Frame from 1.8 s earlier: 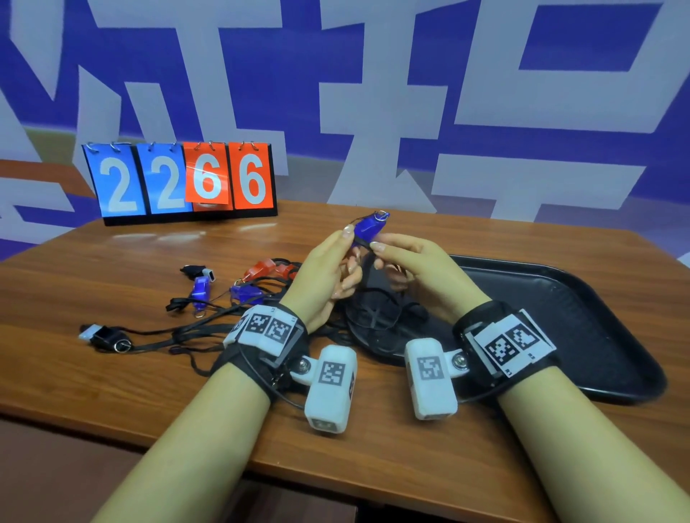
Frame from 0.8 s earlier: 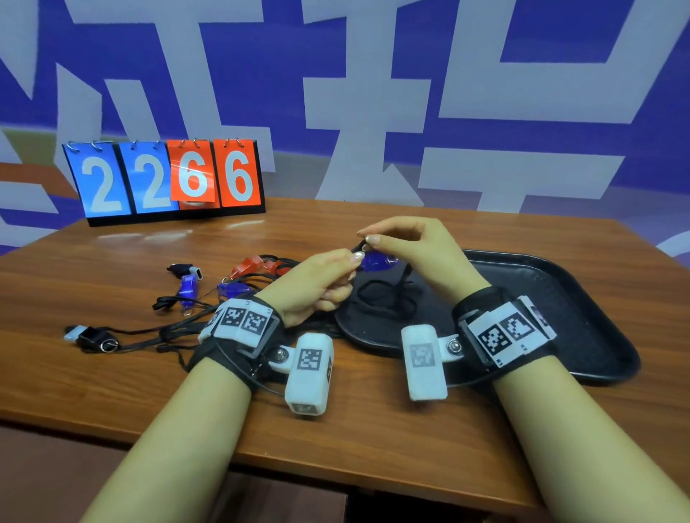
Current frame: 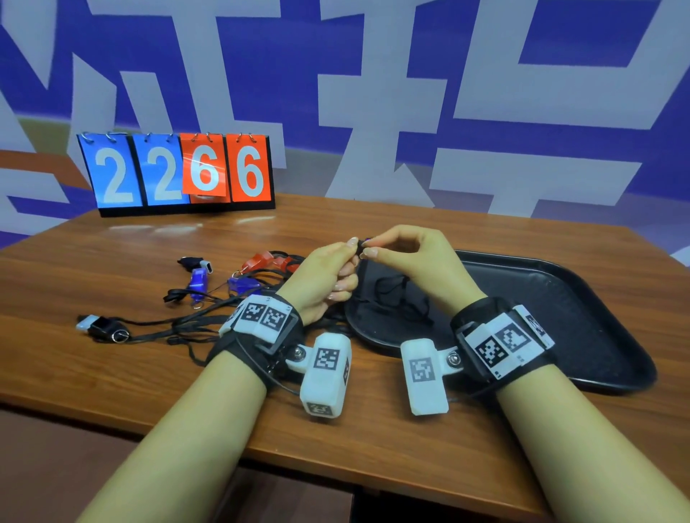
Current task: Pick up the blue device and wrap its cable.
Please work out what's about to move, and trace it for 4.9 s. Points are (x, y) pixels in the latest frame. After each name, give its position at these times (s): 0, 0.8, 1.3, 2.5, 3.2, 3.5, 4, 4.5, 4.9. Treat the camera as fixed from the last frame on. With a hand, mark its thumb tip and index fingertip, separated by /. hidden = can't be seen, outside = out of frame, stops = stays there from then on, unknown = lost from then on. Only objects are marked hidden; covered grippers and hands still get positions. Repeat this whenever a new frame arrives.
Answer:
blue whistle with black cord: (361, 248) (376, 236) (389, 272) (374, 238) (384, 275) (369, 253) (367, 234) (375, 247) (385, 271)
left hand: (354, 239)/(354, 260) (355, 236)/(349, 255) (374, 261)/(354, 277) (351, 236)/(346, 255) (366, 260)/(347, 276) (351, 243)/(346, 264) (345, 234)/(346, 253) (353, 244)/(345, 261) (367, 262)/(353, 278)
right hand: (369, 252)/(369, 248) (376, 253)/(374, 257) (389, 237)/(385, 241) (377, 257)/(370, 262) (384, 240)/(381, 246) (384, 242)/(373, 236) (374, 248)/(383, 246) (381, 255)/(376, 252) (386, 242)/(384, 244)

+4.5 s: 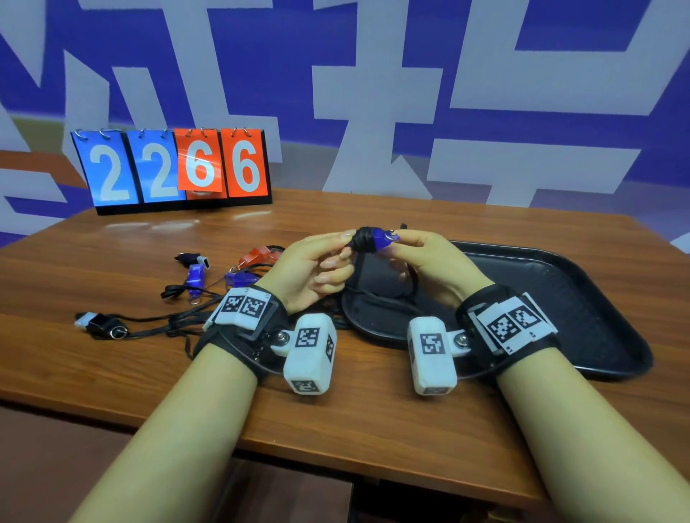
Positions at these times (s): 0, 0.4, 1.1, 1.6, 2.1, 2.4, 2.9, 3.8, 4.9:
blue whistle with black cord: (371, 239) (381, 263) (361, 227) (361, 216) (374, 236) (376, 244) (363, 235) (360, 223) (357, 228)
left hand: (348, 236)/(341, 254) (363, 254)/(349, 270) (344, 227)/(347, 247) (340, 222)/(345, 242) (355, 235)/(353, 253) (365, 237)/(368, 243) (360, 234)/(366, 237) (354, 228)/(376, 222) (353, 228)/(374, 229)
right hand: (377, 247)/(372, 244) (382, 234)/(380, 236) (371, 237)/(371, 228) (391, 222)/(371, 244) (377, 214)/(380, 252) (377, 223)/(384, 241) (355, 259)/(370, 257) (369, 230)/(356, 224) (380, 224)/(374, 210)

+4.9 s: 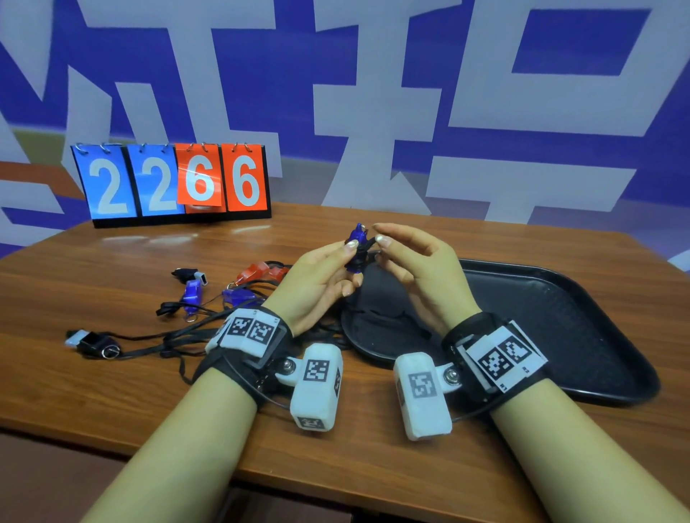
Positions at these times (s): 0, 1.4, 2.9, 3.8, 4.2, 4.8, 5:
blue whistle with black cord: (358, 246) (367, 268) (365, 257) stops
left hand: (353, 246)/(375, 247) (359, 269)/(377, 253) (357, 254)/(365, 256) (358, 253)/(362, 254) (358, 249)/(365, 255) (363, 255)/(363, 256) (361, 255)/(362, 254)
right hand: (381, 243)/(375, 229) (374, 271)/(377, 261) (378, 251)/(368, 248) (373, 249)/(369, 247) (376, 243)/(377, 253) (375, 253)/(374, 256) (376, 254)/(379, 258)

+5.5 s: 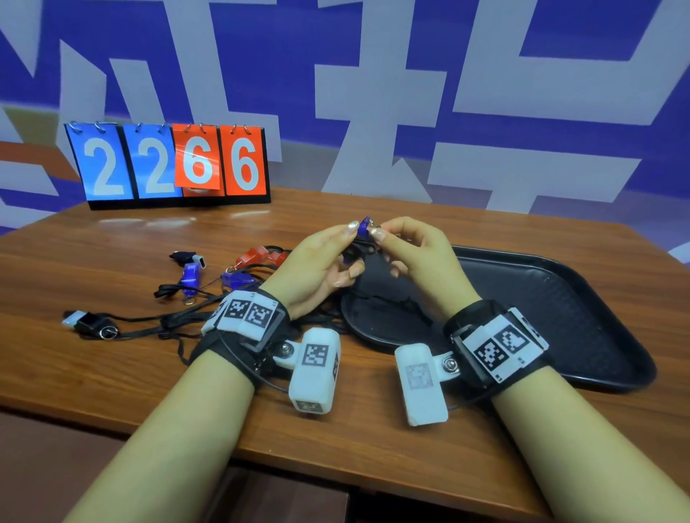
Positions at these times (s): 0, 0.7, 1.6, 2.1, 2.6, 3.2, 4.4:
blue whistle with black cord: (361, 237) (354, 241) (352, 243) (349, 248) (347, 253) (350, 253) (359, 244)
left hand: (354, 226)/(375, 234) (349, 221)/(374, 237) (353, 243)/(362, 251) (356, 246)/(353, 254) (351, 252)/(360, 256) (357, 245)/(361, 249) (349, 235)/(369, 232)
right hand: (376, 234)/(373, 237) (360, 241)/(367, 240) (368, 242)/(367, 244) (369, 245)/(366, 243) (364, 252)/(361, 245) (372, 245)/(367, 245) (373, 246)/(390, 232)

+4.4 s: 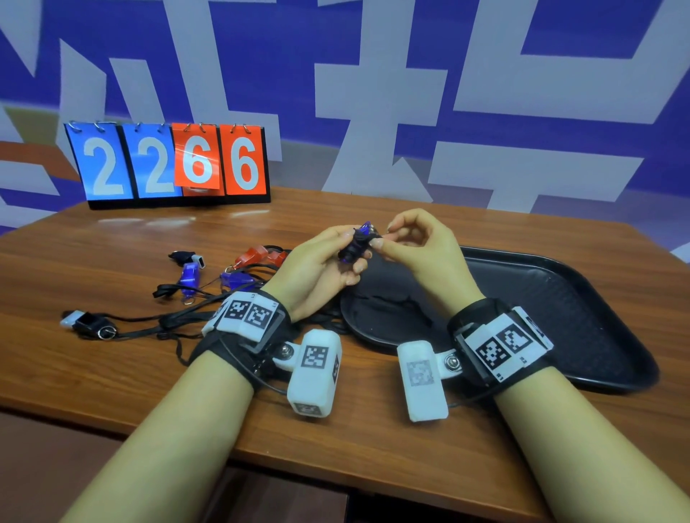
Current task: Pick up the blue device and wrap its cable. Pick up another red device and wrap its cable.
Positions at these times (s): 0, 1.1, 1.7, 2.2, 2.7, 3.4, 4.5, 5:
blue whistle with black cord: (358, 244) (374, 240) (408, 224) (404, 242) (395, 244) stops
red whistle with black cord: (275, 258) (275, 258) (275, 258) (275, 258) (275, 258) (275, 258) (266, 155) (313, 178)
left hand: (348, 235)/(368, 232) (357, 239)/(372, 227) (393, 221)/(393, 218) (362, 257)/(382, 244) (359, 244)/(378, 224) (254, 241)/(278, 231) (284, 181)/(289, 169) (327, 182)/(304, 161)
right hand: (373, 246)/(389, 232) (386, 239)/(382, 227) (411, 230)/(410, 219) (413, 260)/(409, 248) (416, 251)/(406, 239) (319, 243)/(306, 249) (275, 168)/(278, 160) (353, 233)/(341, 232)

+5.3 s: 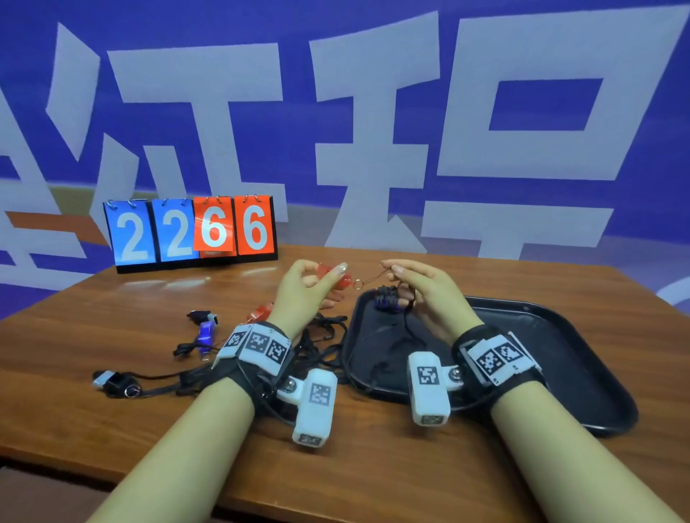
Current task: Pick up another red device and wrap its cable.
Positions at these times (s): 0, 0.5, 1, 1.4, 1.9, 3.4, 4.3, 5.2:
red whistle with black cord: (335, 277) (359, 285) (368, 299) (363, 306) (371, 309) (356, 299) (365, 291) (369, 315)
left hand: (342, 266)/(327, 269) (356, 279)/(355, 278) (352, 288)/(364, 286) (354, 290)/(366, 294) (364, 295)/(356, 316) (353, 289)/(348, 308) (344, 285)/(344, 306) (361, 306)/(347, 323)
right hand: (394, 271)/(382, 266) (378, 275)/(374, 272) (374, 283)/(366, 281) (361, 294)/(365, 293) (362, 290)/(362, 306) (353, 297)/(356, 320) (365, 288)/(363, 311) (362, 287)/(382, 318)

